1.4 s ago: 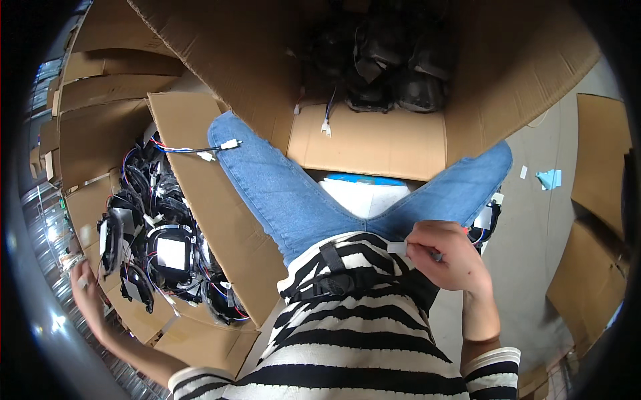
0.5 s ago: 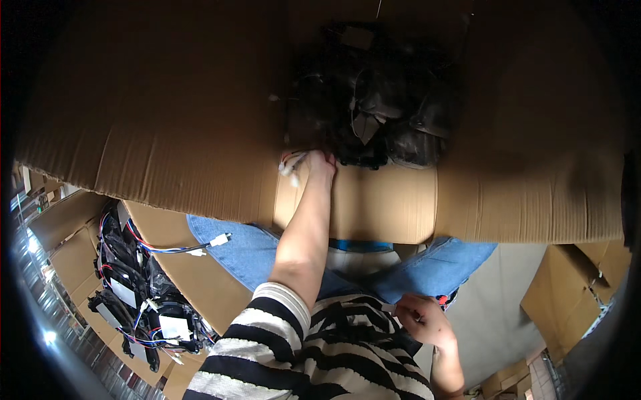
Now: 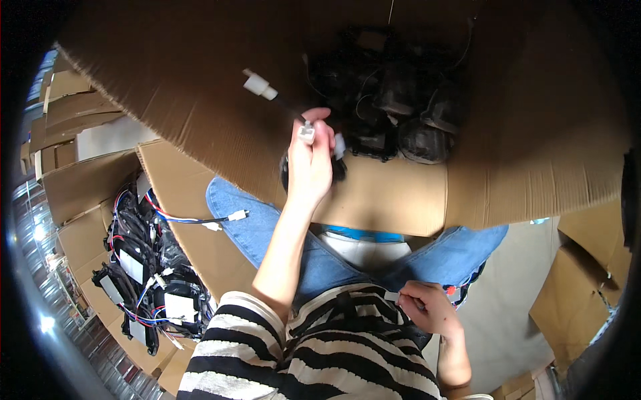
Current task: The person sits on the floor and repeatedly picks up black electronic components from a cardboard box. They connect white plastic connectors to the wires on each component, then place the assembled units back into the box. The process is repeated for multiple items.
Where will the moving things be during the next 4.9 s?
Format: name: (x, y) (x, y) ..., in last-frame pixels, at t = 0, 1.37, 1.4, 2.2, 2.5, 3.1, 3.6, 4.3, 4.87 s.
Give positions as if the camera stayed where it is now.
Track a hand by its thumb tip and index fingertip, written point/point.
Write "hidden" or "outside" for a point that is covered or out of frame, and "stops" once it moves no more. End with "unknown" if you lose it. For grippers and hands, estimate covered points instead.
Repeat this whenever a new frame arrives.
white plastic test connector: (392, 297) (392, 316) (400, 316) (408, 340) (406, 333) (434, 313) (419, 308) (424, 278) (407, 305)
black lamp unit with wires: (312, 170) (349, 275) (350, 275) (357, 274) (360, 272) (220, 300) (180, 339) hidden hidden
black lamp unit with wires: (371, 140) (371, 140) (371, 140) (371, 140) (371, 140) (371, 140) (371, 140) (377, 140) (349, 222)
left hand: (315, 126)/(323, 114) (354, 295)/(380, 270) (355, 296)/(378, 273) (361, 306)/(369, 295) (357, 306)/(363, 297) (119, 350)/(107, 332) (258, 229)/(254, 206) (381, 124)/(377, 127) (370, 257)/(387, 224)
right hand: (402, 302)/(402, 302) (401, 323)/(404, 325) (408, 323)/(410, 325) (417, 344)/(413, 348) (416, 338)/(415, 340) (440, 320)/(438, 324) (426, 313)/(425, 314) (435, 283)/(430, 288) (419, 309)/(417, 311)

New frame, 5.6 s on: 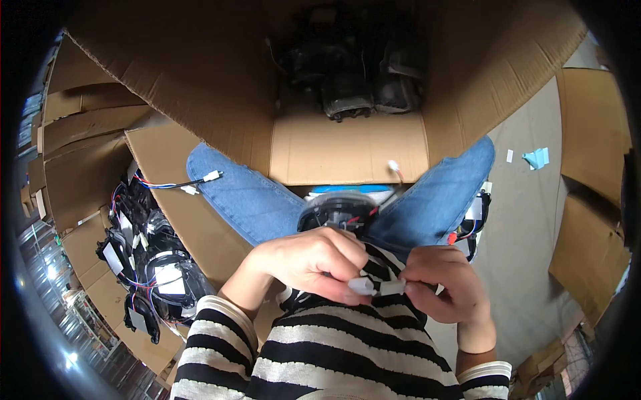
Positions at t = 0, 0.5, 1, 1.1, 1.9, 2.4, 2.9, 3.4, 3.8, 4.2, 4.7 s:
white plastic test connector: (392, 288) (377, 308) (415, 203) (413, 215) (409, 292) (392, 269) (447, 252) (426, 246) (426, 223) (417, 210) (421, 204)
black lamp unit with wires: (339, 215) (348, 223) (348, 225) (351, 224) (363, 201) (338, 181) (167, 249) hidden hidden hidden hidden
black lamp unit with wires: (347, 98) (347, 98) (347, 98) (347, 98) (347, 98) (347, 98) (347, 98) (347, 98) (347, 98) (344, 94) (363, 121)
left hand: (355, 306)/(349, 291) (358, 318)/(336, 295) (367, 324)/(353, 312) (370, 300)/(371, 292) (361, 269)/(383, 253) (353, 259)/(374, 243) (82, 355)/(70, 337) (238, 156)/(232, 134) (333, 91)/(311, 82) (344, 93)/(334, 87) (374, 156)/(373, 137)
right hand: (407, 288)/(407, 284) (388, 312)/(395, 309) (416, 216)/(410, 225) (414, 225)/(407, 233) (418, 292)/(415, 291) (405, 273)/(403, 276) (452, 253)/(444, 264) (433, 250)/(429, 257) (434, 227)/(424, 234) (428, 212)/(420, 220) (430, 206)/(423, 216)

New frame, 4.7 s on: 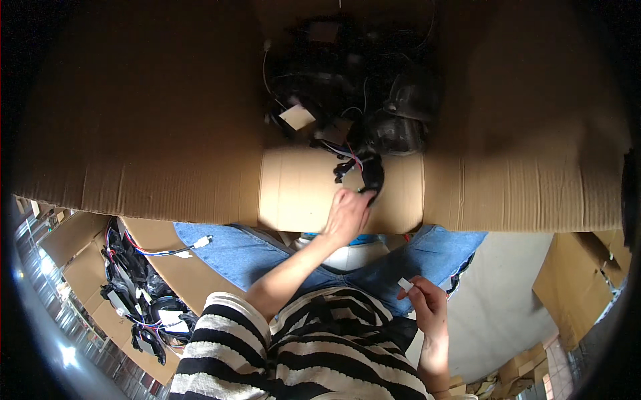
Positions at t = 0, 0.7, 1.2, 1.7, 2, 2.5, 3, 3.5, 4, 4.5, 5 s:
white plastic test connector: (405, 285) (402, 287) (388, 309) (377, 349) (369, 363) (378, 355) (394, 363) (391, 358) (378, 369) (374, 363) (415, 353)
black lamp unit with wires: (360, 176) (380, 179) (384, 212) (344, 291) (352, 308) (340, 302) (317, 302) (324, 300) (325, 301) (326, 296) (285, 339)
left hand: (367, 209)/(368, 191) (394, 179)/(390, 168) (382, 241)/(388, 230) (346, 326)/(349, 327) (346, 354)/(338, 353) (348, 344)/(353, 339) (327, 345)/(337, 340) (327, 344)/(332, 343) (323, 346)/(321, 346) (336, 348)/(334, 351) outside
right hand: (413, 289)/(404, 296) (410, 293)/(404, 296) (398, 314)/(396, 315) (388, 353)/(387, 353) (381, 365)/(382, 365) (390, 359)/(387, 358) (396, 366)/(392, 362) (397, 361)/(397, 360) (391, 366)/(392, 368) (391, 362)/(390, 366) (419, 354)/(421, 352)

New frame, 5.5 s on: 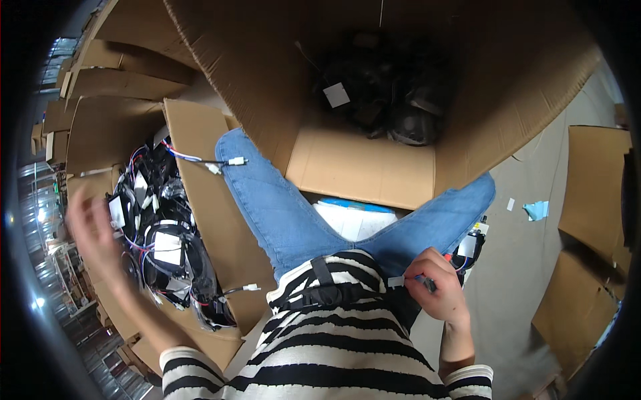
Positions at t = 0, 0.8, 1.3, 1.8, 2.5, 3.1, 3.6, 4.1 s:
white plastic test connector: (396, 282) (406, 231) (395, 240) (388, 272) (396, 249) (397, 239) (422, 257) (429, 272)
black lamp unit with wires: (337, 95) (343, 103) (358, 120) (368, 187) (368, 189) (361, 176) (371, 189) (373, 195)
left hand: (98, 193)/(89, 180) (344, 82)/(342, 86) (350, 100)/(353, 105) (372, 203)/(387, 185) (369, 224)/(399, 192) (374, 216)/(402, 183) (374, 225)/(383, 219) (358, 236)/(359, 242)
right hand: (412, 279)/(415, 275) (417, 239)/(416, 233) (406, 249)/(408, 244) (400, 278)/(402, 271) (406, 256)/(413, 257) (409, 249)/(416, 252) (432, 262)/(438, 258) (439, 273)/(444, 266)

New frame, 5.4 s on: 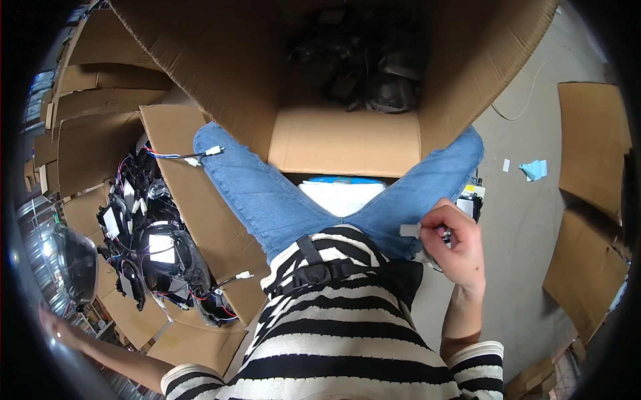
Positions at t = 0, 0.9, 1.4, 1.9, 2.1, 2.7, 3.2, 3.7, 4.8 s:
white plastic test connector: (410, 230) (396, 207) (396, 201) (389, 204) (386, 207) (373, 217) (405, 231) (377, 237) (397, 258)
black lamp unit with wires: (344, 89) (346, 90) (334, 89) (336, 101) (331, 99) (329, 123) (350, 168) (348, 176) (340, 170)
right hand: (423, 232)/(426, 229) (408, 212)/(407, 209) (406, 205)/(407, 203) (400, 208)/(401, 204) (398, 212)/(399, 207) (387, 222)/(389, 215) (410, 234)/(412, 229) (396, 240)/(399, 237) (409, 259)/(411, 253)

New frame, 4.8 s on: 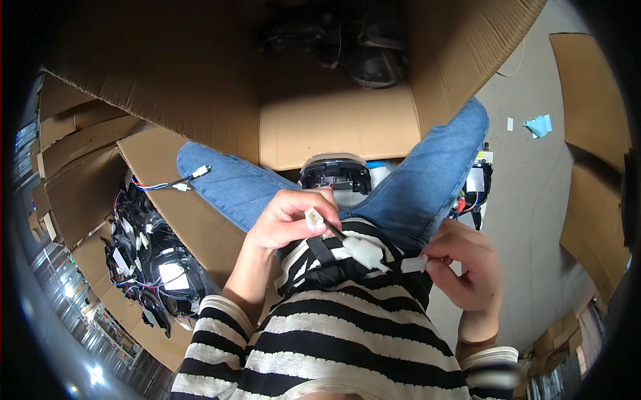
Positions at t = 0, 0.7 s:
white plastic test connector: (413, 265) (401, 257)
left hand: (323, 230)/(336, 224) (321, 242)/(311, 247)

